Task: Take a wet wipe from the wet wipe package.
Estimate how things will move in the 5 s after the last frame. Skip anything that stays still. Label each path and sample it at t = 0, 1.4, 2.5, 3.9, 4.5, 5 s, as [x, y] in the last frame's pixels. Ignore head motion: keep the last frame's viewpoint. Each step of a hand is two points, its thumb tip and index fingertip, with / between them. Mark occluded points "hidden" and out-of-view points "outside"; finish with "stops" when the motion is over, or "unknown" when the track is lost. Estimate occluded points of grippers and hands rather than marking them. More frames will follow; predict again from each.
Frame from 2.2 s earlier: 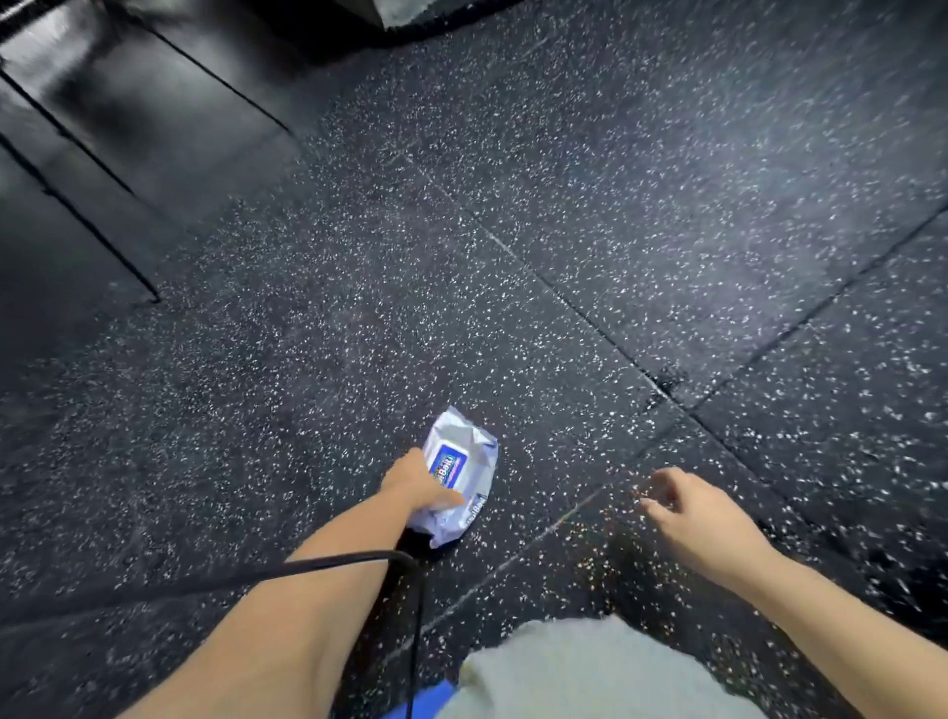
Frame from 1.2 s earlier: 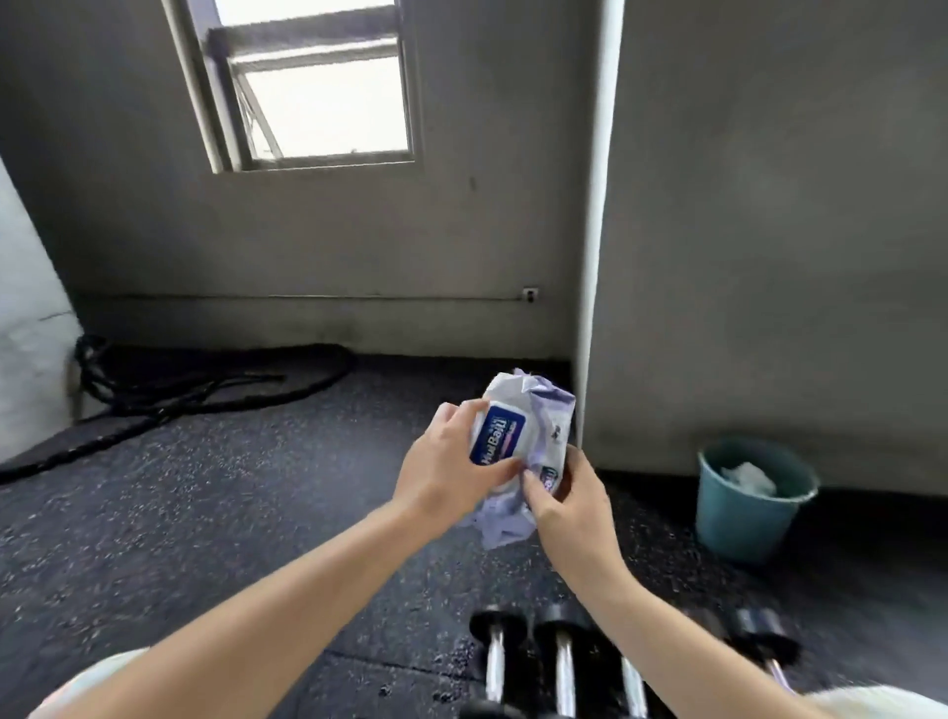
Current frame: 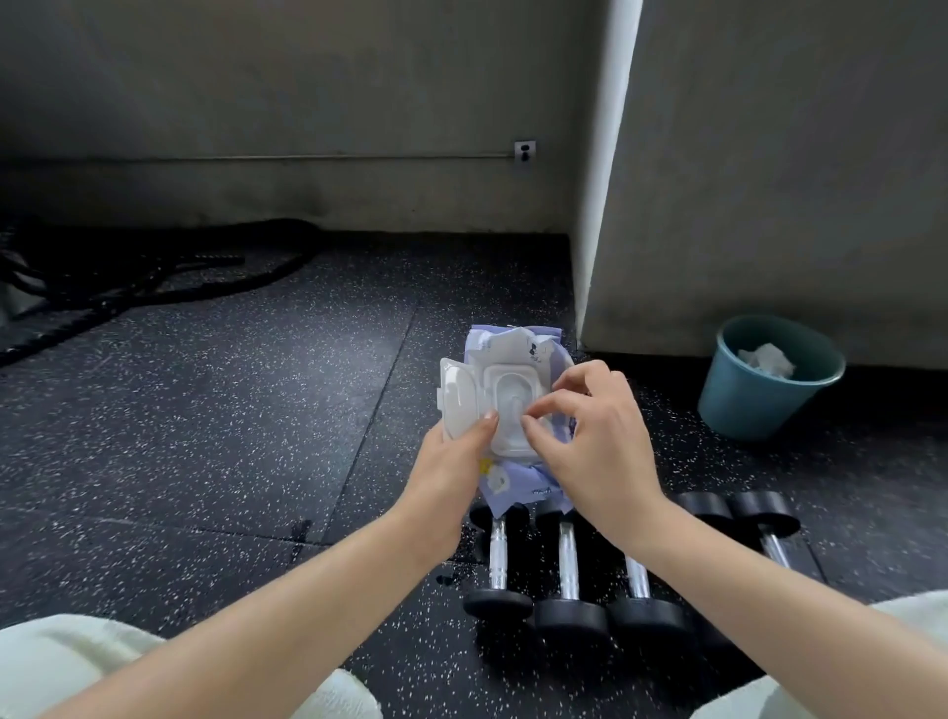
purple and white wet wipe package: [515, 415] [556, 428] [559, 429] [553, 437] [542, 457] [471, 470]
white wet wipe: hidden hidden hidden [547, 415] [551, 353] [545, 520]
left hand: [498, 414]/[509, 404] [525, 422]/[536, 414] [521, 422]/[535, 414] [517, 420]/[531, 418] [501, 435]/[515, 442] [458, 436]/[444, 423]
right hand: [526, 419]/[533, 417] [541, 430]/[555, 434] [544, 427]/[556, 433] [551, 423]/[578, 433] [599, 307]/[598, 312] [498, 416]/[499, 445]

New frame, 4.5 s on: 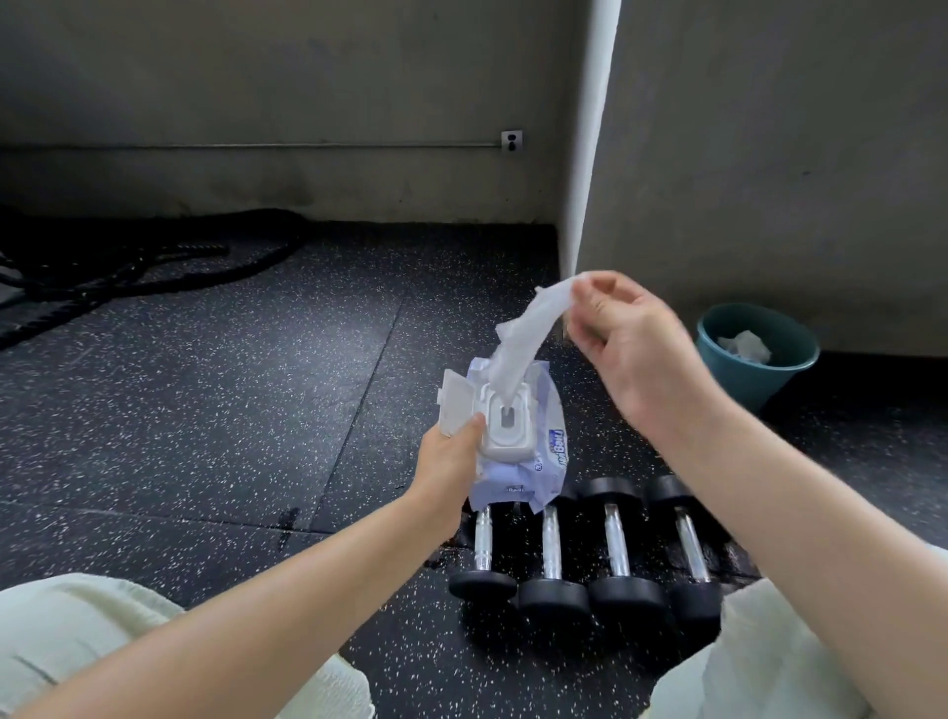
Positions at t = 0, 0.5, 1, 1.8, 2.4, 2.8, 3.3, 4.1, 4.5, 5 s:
purple and white wet wipe package: [515, 433] [465, 441] [335, 515] [124, 697] stops
white wet wipe: [526, 334] [524, 499] [348, 570] [351, 512] [606, 472] [605, 474] [627, 470] [584, 479] [583, 471] [565, 453]
left hand: [481, 417]/[495, 424] [439, 418]/[426, 407] [270, 551]/[283, 502] [336, 480]/[348, 489] [621, 440]/[601, 442] [617, 453]/[608, 442] [614, 475]/[604, 460] [587, 456]/[559, 448] [565, 450]/[549, 453] [558, 434]/[549, 429]
right hand: [571, 288]/[570, 293] [478, 399]/[481, 428] [286, 528]/[305, 529] [332, 475]/[327, 457] [633, 457]/[612, 466] [637, 422]/[636, 431] [659, 423]/[650, 432] [616, 487]/[640, 477] [603, 460]/[618, 445] [613, 420]/[604, 413]

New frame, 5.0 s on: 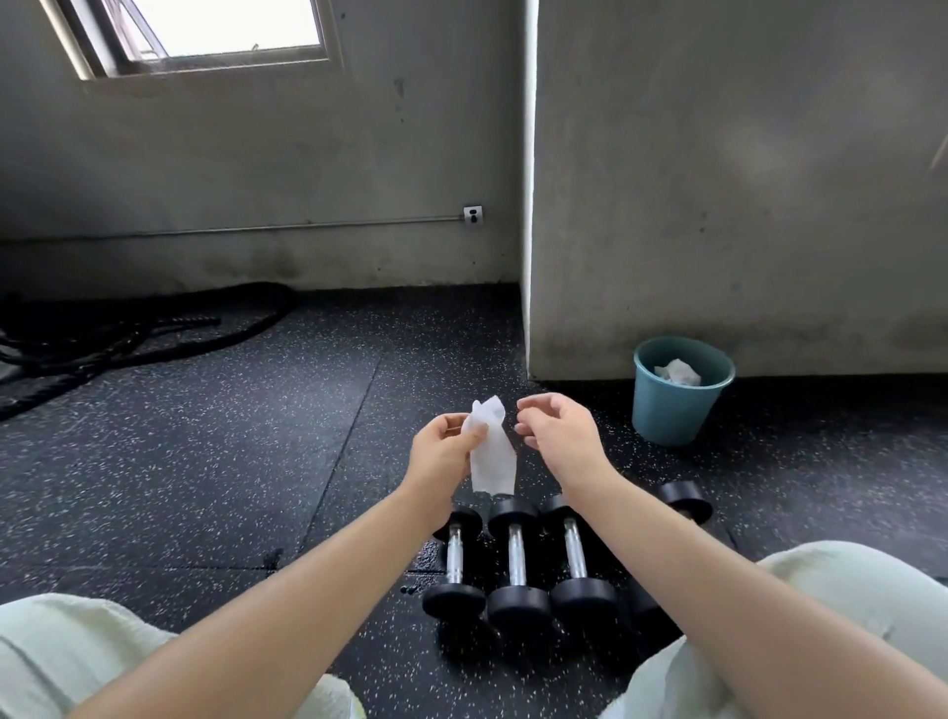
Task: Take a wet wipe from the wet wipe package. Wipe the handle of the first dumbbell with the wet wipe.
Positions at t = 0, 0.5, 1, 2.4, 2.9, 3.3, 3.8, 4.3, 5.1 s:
white wet wipe: [492, 445] [447, 425] [475, 442] [445, 532] [444, 534] [444, 553] [443, 546] [444, 542] [442, 553]
left hand: [485, 429]/[480, 428] [433, 410]/[432, 412] [428, 441]/[421, 447] [442, 601]/[442, 588] [439, 601]/[443, 588] [440, 599]/[440, 583] [438, 599]/[436, 587] [434, 600]/[431, 588] [443, 595]/[441, 584]
right hand: [524, 415]/[518, 411] [441, 417]/[448, 389] [479, 436]/[480, 440] [451, 540]/[445, 536] [450, 544]/[444, 541] [446, 560]/[439, 559] [445, 553]/[443, 553] [452, 546]/[446, 546] [457, 557]/[450, 560]

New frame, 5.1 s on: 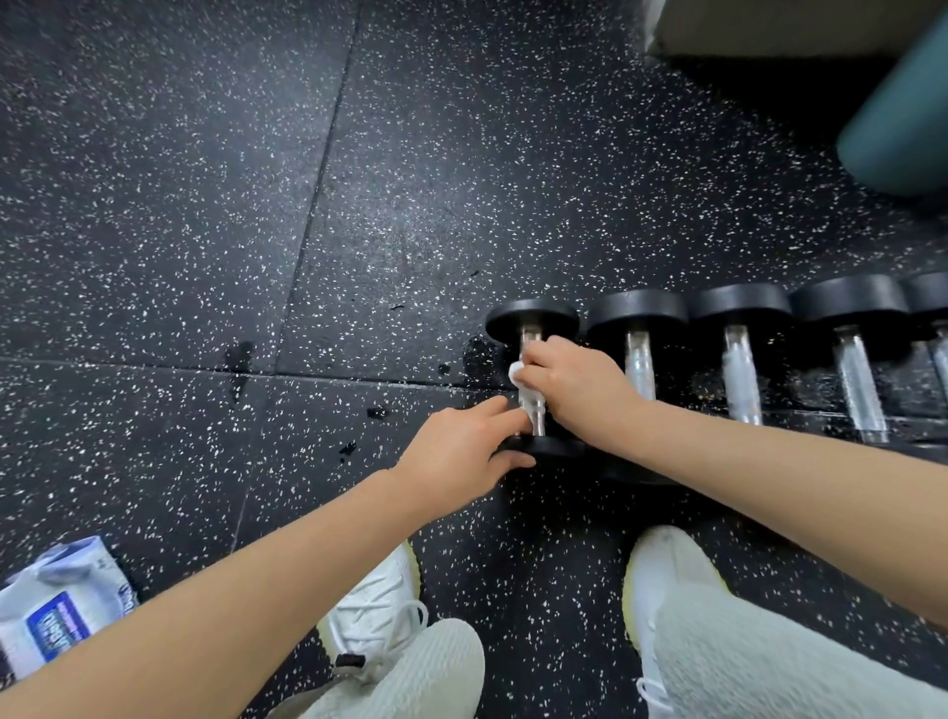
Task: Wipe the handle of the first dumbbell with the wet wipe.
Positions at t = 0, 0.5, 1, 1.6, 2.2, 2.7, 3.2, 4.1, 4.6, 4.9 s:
white wet wipe: [518, 375] [511, 353] [504, 344] [495, 338] [487, 348] [478, 385] [481, 418] [474, 420] [473, 409] [467, 350]
small black dumbbell with chrome handle: [532, 385] [523, 387] [516, 386] [507, 384] [498, 385] [489, 385] [487, 384] [482, 381] stops
left hand: [531, 453]/[524, 430] [534, 460]/[506, 441] [525, 445]/[506, 438] [504, 438]/[497, 433] [483, 440]/[490, 433] [493, 448]/[479, 436] [483, 453]/[469, 438] [483, 452]/[453, 441] [473, 453]/[459, 436] [478, 453]/[460, 436]
right hand: [547, 385]/[531, 386] [531, 358]/[523, 359] [516, 355]/[510, 353] [519, 353]/[499, 345] [507, 365]/[494, 357] [498, 395]/[486, 395] [499, 424]/[488, 426] [499, 429]/[484, 434] [515, 418]/[490, 419] [484, 363]/[478, 358]

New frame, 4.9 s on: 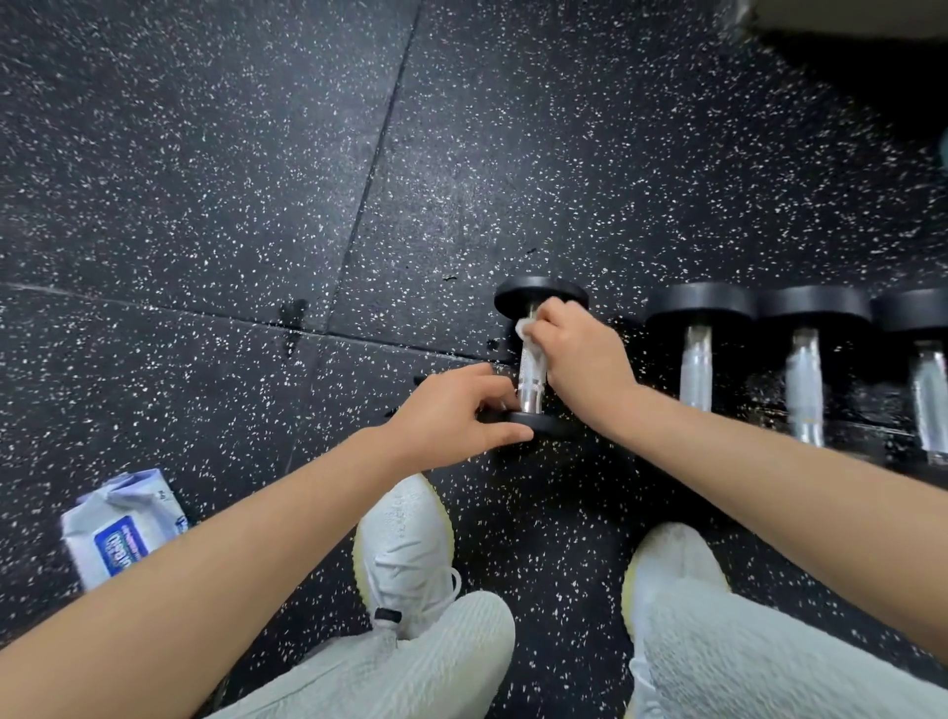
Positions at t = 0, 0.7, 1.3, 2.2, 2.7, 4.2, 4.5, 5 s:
white wet wipe: [524, 329] [519, 353] [521, 319] [513, 346] [511, 354] [499, 351] [494, 352] [494, 382]
small black dumbbell with chrome handle: [533, 362] [527, 363] [526, 363] [523, 362] [523, 362] [509, 359] stops
left hand: [530, 432]/[512, 413] [525, 427]/[495, 414] [522, 426]/[499, 414] [518, 429]/[491, 415] [523, 426]/[491, 412] [512, 419]/[473, 413] [502, 416]/[486, 408] [503, 417]/[491, 414]
right hand: [540, 344]/[534, 338] [551, 366]/[526, 357] [542, 341]/[532, 330] [529, 360]/[512, 351] [535, 369]/[517, 365] [521, 367]/[506, 355] [517, 368]/[500, 360] [508, 394]/[496, 393]

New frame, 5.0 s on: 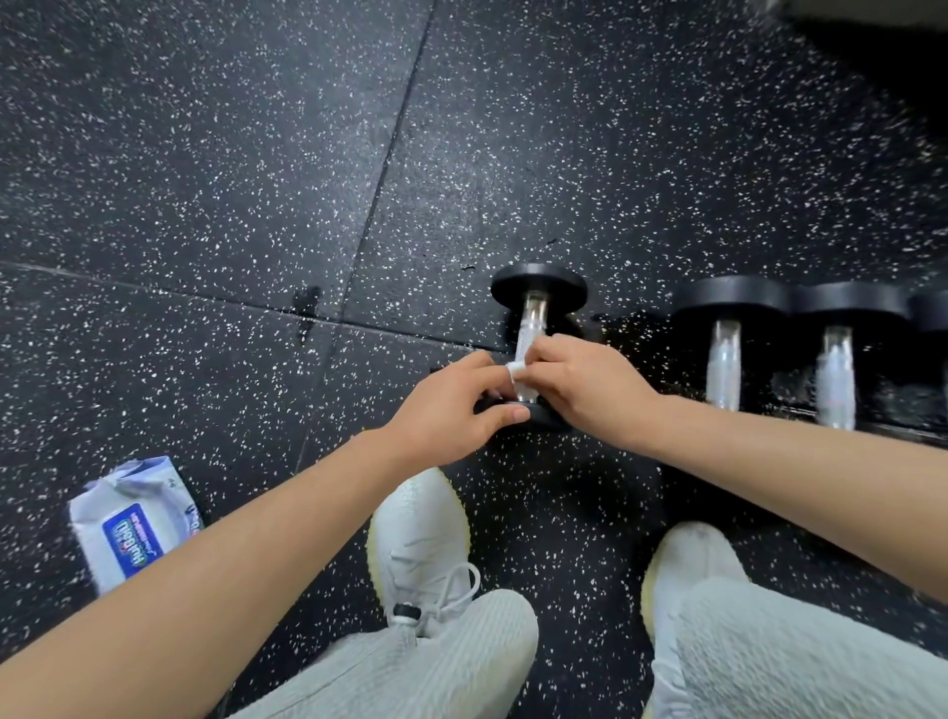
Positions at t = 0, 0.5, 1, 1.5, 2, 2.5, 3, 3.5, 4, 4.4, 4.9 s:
white wet wipe: [517, 372] [514, 382] [511, 357] [507, 327] [507, 310] [503, 310] [501, 318] [492, 350] [480, 379] [477, 377] [480, 362]
small black dumbbell with chrome handle: [530, 348] [528, 347] [520, 347] [515, 346] [511, 346] [507, 346] [505, 344] [503, 345] [497, 343] stops
left hand: [526, 408]/[514, 405] [520, 409]/[496, 394] [534, 413]/[480, 399] [524, 410]/[479, 396] [516, 406]/[474, 402] [518, 405]/[475, 399] [509, 405]/[481, 397] [505, 404]/[473, 398] [503, 407]/[460, 398] [508, 406]/[457, 396] [498, 403]/[466, 397]
right hand: [531, 384]/[519, 383] [531, 392]/[517, 391] [526, 370]/[512, 362] [512, 336]/[504, 332] [512, 316]/[506, 313] [505, 316]/[504, 311] [518, 329]/[507, 325] [522, 361]/[502, 360] [501, 390]/[485, 393] [505, 385]/[486, 385] [518, 379]/[492, 373]

